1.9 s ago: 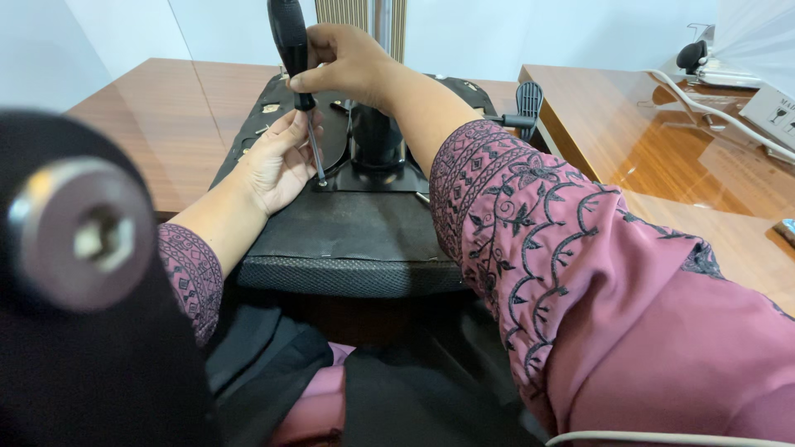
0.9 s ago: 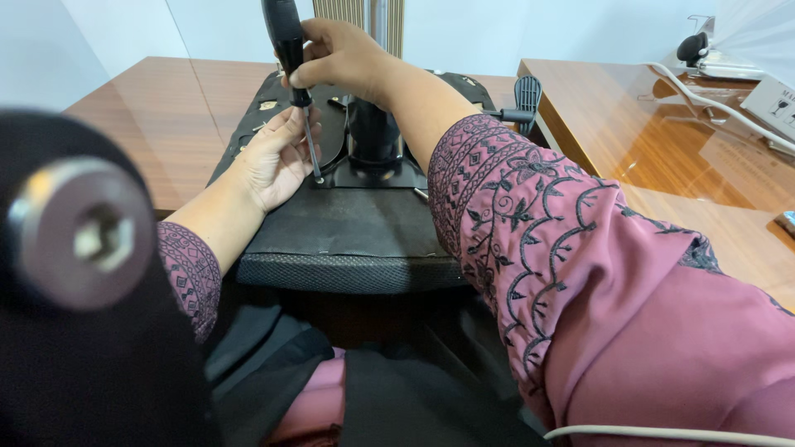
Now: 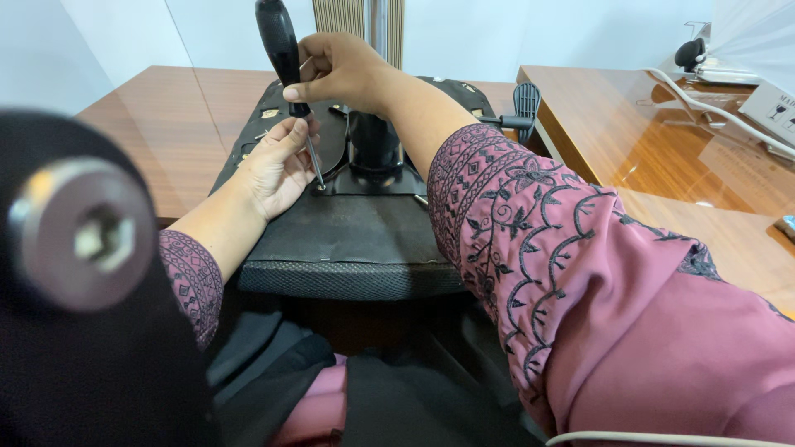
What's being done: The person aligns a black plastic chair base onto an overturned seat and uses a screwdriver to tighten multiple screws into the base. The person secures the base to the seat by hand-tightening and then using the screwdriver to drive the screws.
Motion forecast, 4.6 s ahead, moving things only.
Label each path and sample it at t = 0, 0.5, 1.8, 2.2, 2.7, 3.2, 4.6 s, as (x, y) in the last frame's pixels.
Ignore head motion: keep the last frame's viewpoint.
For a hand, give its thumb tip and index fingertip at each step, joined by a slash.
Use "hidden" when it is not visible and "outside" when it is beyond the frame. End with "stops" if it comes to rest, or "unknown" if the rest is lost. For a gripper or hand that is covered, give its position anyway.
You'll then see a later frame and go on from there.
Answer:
black-handled screwdriver: (294, 94) (295, 94) (313, 81) (317, 79) (318, 78) (321, 75) (324, 85)
left hand: (299, 121)/(305, 121) (299, 121)/(304, 119) (318, 121)/(324, 116) (319, 119)/(327, 116) (321, 115)/(328, 109) (323, 109)/(331, 104) (313, 88)/(335, 90)
right hand: (289, 98)/(291, 79) (290, 97)/(288, 72) (306, 86)/(324, 45) (310, 88)/(323, 55) (331, 115)/(324, 110) (325, 126)/(321, 127) (334, 100)/(317, 95)

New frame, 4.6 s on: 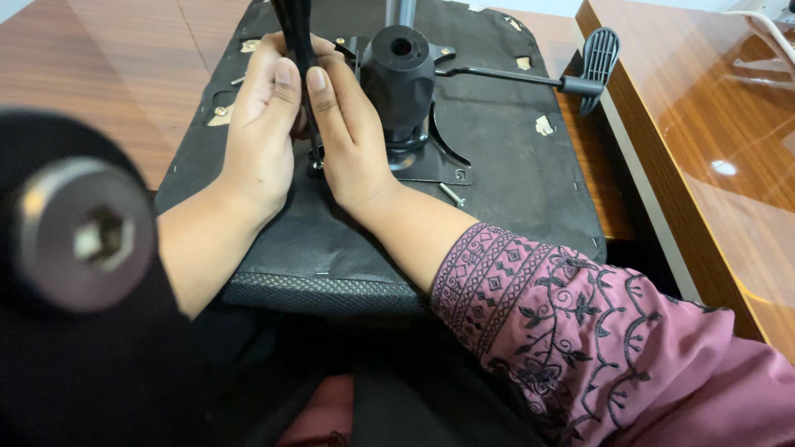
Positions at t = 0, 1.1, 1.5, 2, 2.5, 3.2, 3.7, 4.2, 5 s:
black-handled screwdriver: (302, 52) (303, 56) (299, 51) (294, 56) (291, 53) (240, 43) (269, 48) stops
left hand: (284, 61)/(319, 57) (286, 63)/(317, 60) (280, 63)/(317, 63) (274, 64)/(304, 54) (290, 66)/(304, 57) (242, 51)/(244, 32) (274, 61)/(273, 36) (273, 61)/(273, 40) (274, 62)/(266, 42)
right hand: (317, 77)/(294, 62) (317, 81)/(291, 95) (316, 80)/(287, 88) (299, 95)/(288, 86) (299, 95)/(291, 86) (327, 152)/(321, 148) (324, 161)/(320, 158) (324, 158)/(321, 156) (323, 146)/(318, 124)

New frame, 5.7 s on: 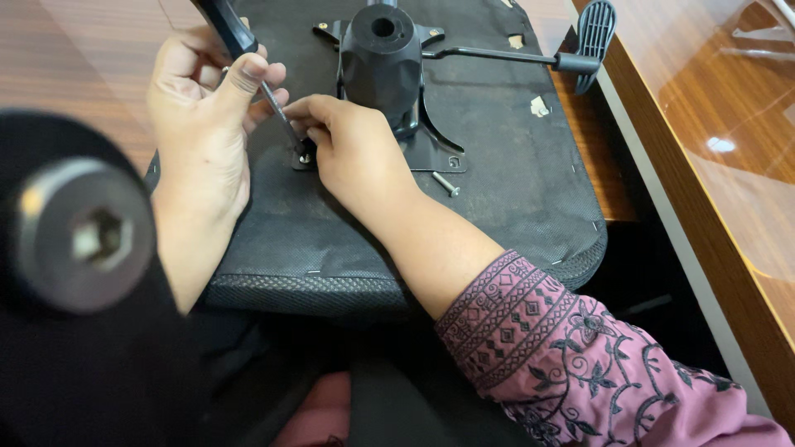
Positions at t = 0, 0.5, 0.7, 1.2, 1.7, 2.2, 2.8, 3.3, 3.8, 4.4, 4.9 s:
black-handled screwdriver: (241, 42) (244, 36) (246, 38) (260, 43) (268, 41) (264, 32) (255, 24) (255, 31) (268, 27) (260, 28) (252, 27)
left hand: (256, 57)/(239, 46) (262, 54)/(245, 40) (263, 55)/(243, 44) (284, 68)/(252, 42) (295, 75)/(264, 36) (278, 65)/(264, 19) (276, 66)/(261, 17) (295, 69)/(267, 7) (281, 65)/(274, 15) (275, 56)/(265, 10) (237, 36)/(262, 9)
right hand: (312, 131)/(289, 110) (306, 130)/(290, 112) (302, 132)/(289, 113) (285, 137)/(289, 119) (283, 139)/(291, 123) (285, 137)/(293, 122) (287, 141)/(296, 121) (288, 142)/(299, 119) (290, 143)/(304, 120) (285, 128)/(298, 118) (286, 120)/(292, 107)

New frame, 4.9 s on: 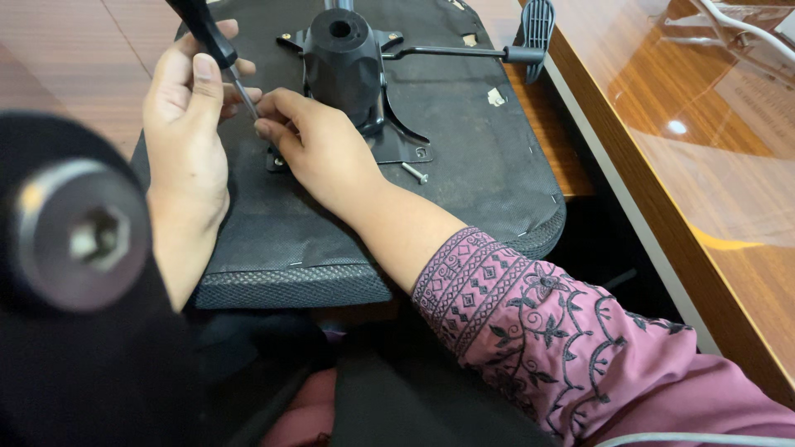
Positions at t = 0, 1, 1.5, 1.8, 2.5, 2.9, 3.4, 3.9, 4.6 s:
black-handled screwdriver: (217, 47) (225, 44) (228, 48) (234, 51) (227, 43) stops
left hand: (204, 56)/(225, 30) (220, 60)/(218, 31) (225, 57)/(225, 47) (220, 59)/(239, 40) (227, 55)/(225, 40) (211, 52)/(243, 47) (213, 53)/(245, 39) (221, 51)/(242, 26) (215, 46)/(220, 14)
right hand: (257, 130)/(262, 118) (255, 130)/(264, 120) (253, 133)/(263, 120) (253, 134)/(269, 123) (251, 132)/(268, 122) (252, 131)/(279, 125) (252, 128)/(265, 115) (249, 127)/(271, 119) (265, 157)/(262, 112)

